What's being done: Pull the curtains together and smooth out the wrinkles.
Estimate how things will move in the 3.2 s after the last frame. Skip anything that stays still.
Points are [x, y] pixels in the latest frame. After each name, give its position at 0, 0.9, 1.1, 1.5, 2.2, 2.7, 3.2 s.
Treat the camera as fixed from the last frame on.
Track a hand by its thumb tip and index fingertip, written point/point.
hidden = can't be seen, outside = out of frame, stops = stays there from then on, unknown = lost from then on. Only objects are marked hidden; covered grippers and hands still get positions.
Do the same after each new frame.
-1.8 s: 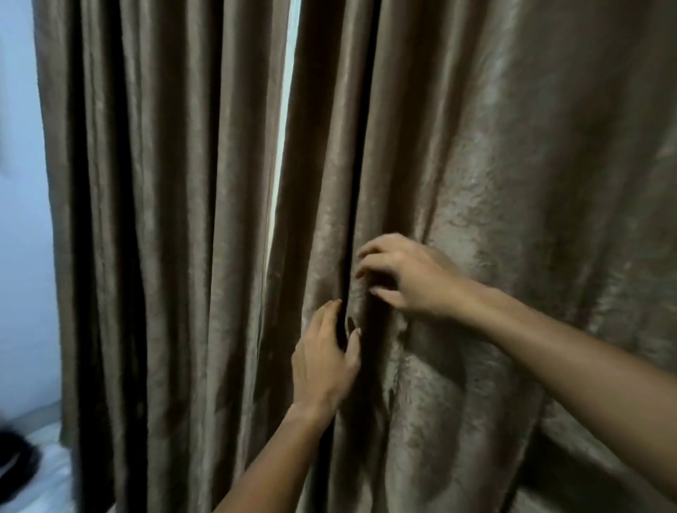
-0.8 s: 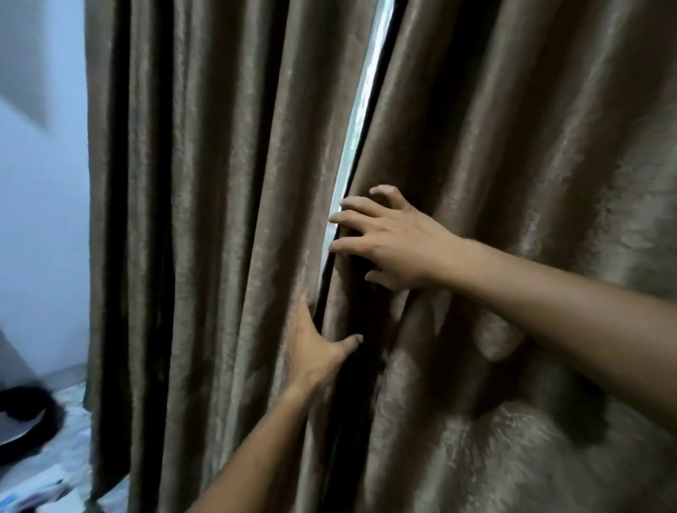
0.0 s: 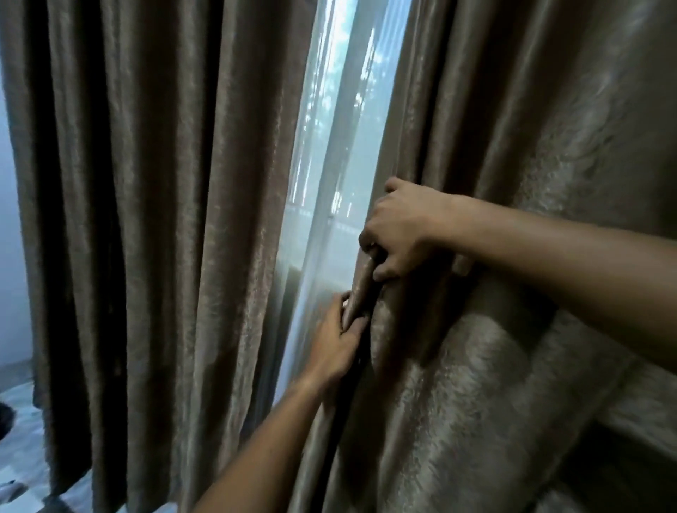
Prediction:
brown curtain panel: [497, 286] outside outside hidden hidden hidden hidden
left hand: [367, 315]/[362, 303] [545, 423]/[515, 399] [631, 469]/[585, 404] outside outside outside outside
right hand: [384, 275]/[384, 249] [636, 425]/[555, 322] [649, 342]/[646, 326] outside outside outside outside

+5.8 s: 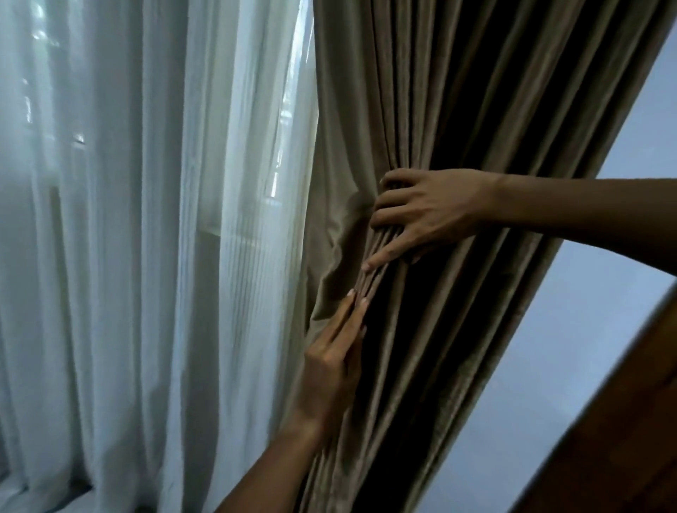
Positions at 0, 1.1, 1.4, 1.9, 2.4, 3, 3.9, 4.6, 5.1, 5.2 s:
brown curtain panel: [434, 264] [418, 239] [425, 241] [485, 267] [538, 269] [515, 276] [518, 285] [543, 332] [541, 327] [545, 323]
left hand: [356, 333]/[356, 296] [356, 289]/[323, 259] [371, 296]/[348, 261] [452, 320]/[455, 287] [577, 360]/[525, 309] [514, 354]/[541, 306] [493, 357]/[505, 307] [538, 404]/[550, 392] [494, 374]/[496, 340] [485, 333]/[475, 292]
right hand: [419, 242]/[374, 266] [380, 224]/[329, 227] [377, 220]/[364, 231] [484, 244]/[463, 244] [588, 271]/[562, 274] [534, 316]/[555, 287] [542, 330]/[570, 298] [544, 387]/[589, 318] [550, 359]/[592, 318] [557, 359]/[608, 318]

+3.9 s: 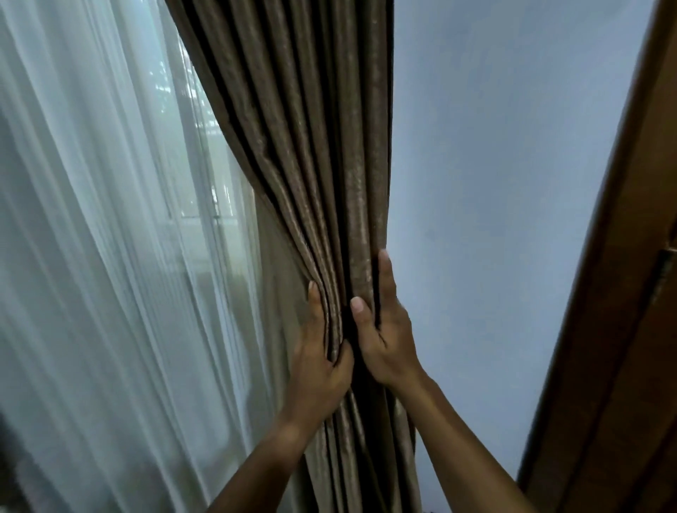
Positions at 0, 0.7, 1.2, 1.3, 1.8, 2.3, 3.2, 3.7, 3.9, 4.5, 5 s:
brown curtain panel: [328, 249] [297, 306] [326, 295] [330, 290] [327, 256] [344, 248] [314, 260] [297, 247] [297, 239] [290, 239] [309, 239]
left hand: [345, 334]/[312, 279] [321, 391]/[345, 372] [281, 365]/[272, 326] [260, 320]/[237, 276] [310, 272]/[309, 245] [306, 287]/[337, 271] [279, 297]/[300, 287] [286, 303]/[246, 256] [280, 295]/[266, 252] [239, 269]/[289, 255] [279, 272]/[274, 235]
right hand: [356, 295]/[383, 247] [294, 375]/[326, 277] [359, 328]/[376, 269] [368, 327]/[387, 265] [363, 316]/[380, 266] [383, 325]/[402, 272] [351, 317]/[385, 265] [306, 299]/[365, 261] [321, 287]/[355, 258] [304, 289]/[347, 258] [314, 287]/[353, 258]

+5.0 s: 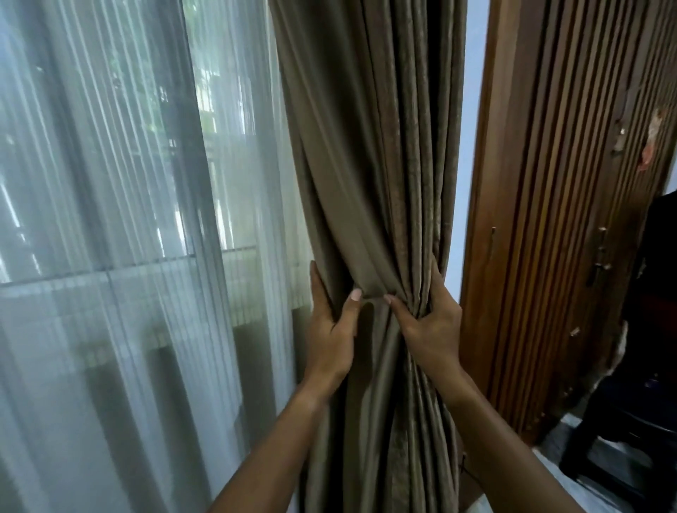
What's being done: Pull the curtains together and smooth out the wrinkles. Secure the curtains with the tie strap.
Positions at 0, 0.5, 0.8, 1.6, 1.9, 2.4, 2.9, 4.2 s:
brown curtain panel: [376, 249] [405, 259] [444, 246] [472, 252] [467, 252] [468, 250] [468, 267] [467, 279]
left hand: [357, 290]/[317, 256] [386, 276]/[393, 271] [429, 266]/[441, 266] [514, 318]/[495, 288] [507, 323]/[488, 296] [472, 300]/[461, 287] [395, 348]/[381, 342] [386, 360]/[380, 373]
right hand: [387, 295]/[422, 256] [391, 301]/[435, 245] [439, 276]/[475, 228] [485, 279]/[488, 227] [474, 272]/[479, 232] [478, 247]/[490, 208] [479, 240]/[490, 203] [476, 248]/[486, 211]

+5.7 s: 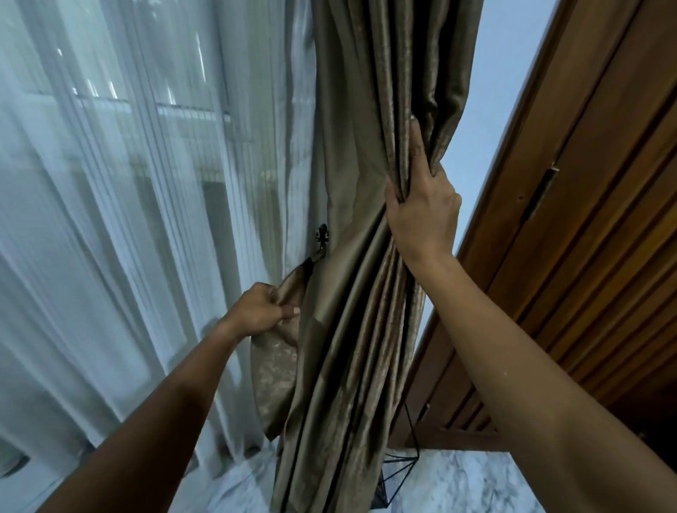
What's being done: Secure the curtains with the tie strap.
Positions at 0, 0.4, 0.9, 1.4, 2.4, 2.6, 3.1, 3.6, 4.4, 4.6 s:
brown curtain panel: [370, 222] [342, 199] [278, 184] [251, 207] [304, 244] [304, 244] [322, 228] [320, 202] [293, 186] [271, 185]
brown fabric tie strap: [275, 354] [255, 340] [306, 381] [266, 364] [311, 385] [324, 396] [353, 329] [359, 311] [349, 287] [331, 281]
left hand: [301, 313]/[280, 319] [290, 269]/[287, 279] [302, 308]/[298, 331] [264, 285]/[257, 303] [309, 310]/[293, 287] [316, 317]/[315, 293] [345, 292]/[354, 276] [368, 306]/[405, 260] [357, 291]/[351, 242] [326, 295]/[309, 247]
right hand: [395, 181]/[419, 122] [353, 190]/[376, 126] [257, 212]/[290, 133] [285, 275]/[269, 261] [319, 329]/[317, 311] [321, 348]/[324, 317] [357, 334]/[353, 329] [379, 330]/[395, 318] [380, 299]/[379, 285] [372, 293]/[362, 274]

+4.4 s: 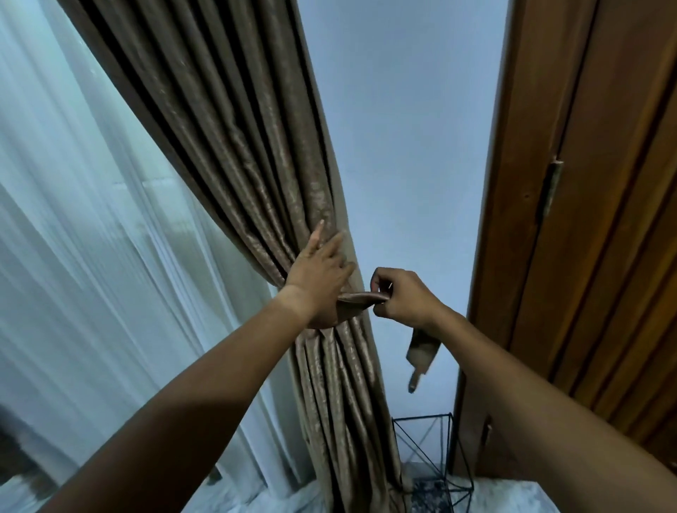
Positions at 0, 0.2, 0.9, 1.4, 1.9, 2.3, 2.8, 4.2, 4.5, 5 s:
brown curtain panel: [291, 222] [275, 224] [231, 224] [265, 231] [268, 231] [261, 226] [262, 220] [203, 250] [221, 245] [232, 249]
brown fabric tie strap: [357, 303] [342, 298] [294, 303] [319, 309] [328, 302] [326, 297] [347, 289] [281, 296] [299, 286] [315, 287]
left hand: [354, 305]/[350, 262] [330, 311]/[315, 271] [272, 296]/[283, 256] [308, 298]/[310, 265] [322, 308]/[309, 278] [314, 287]/[309, 287] [338, 291]/[335, 255] [254, 305]/[245, 278] [289, 287]/[279, 284] [303, 276]/[300, 279]
right hand: [381, 311]/[377, 298] [376, 306]/[364, 289] [299, 304]/[294, 288] [323, 315]/[341, 278] [358, 320]/[354, 306] [377, 308]/[370, 293] [368, 277]/[371, 283] [300, 283]/[303, 280] [312, 277]/[315, 276] [355, 295]/[357, 290]

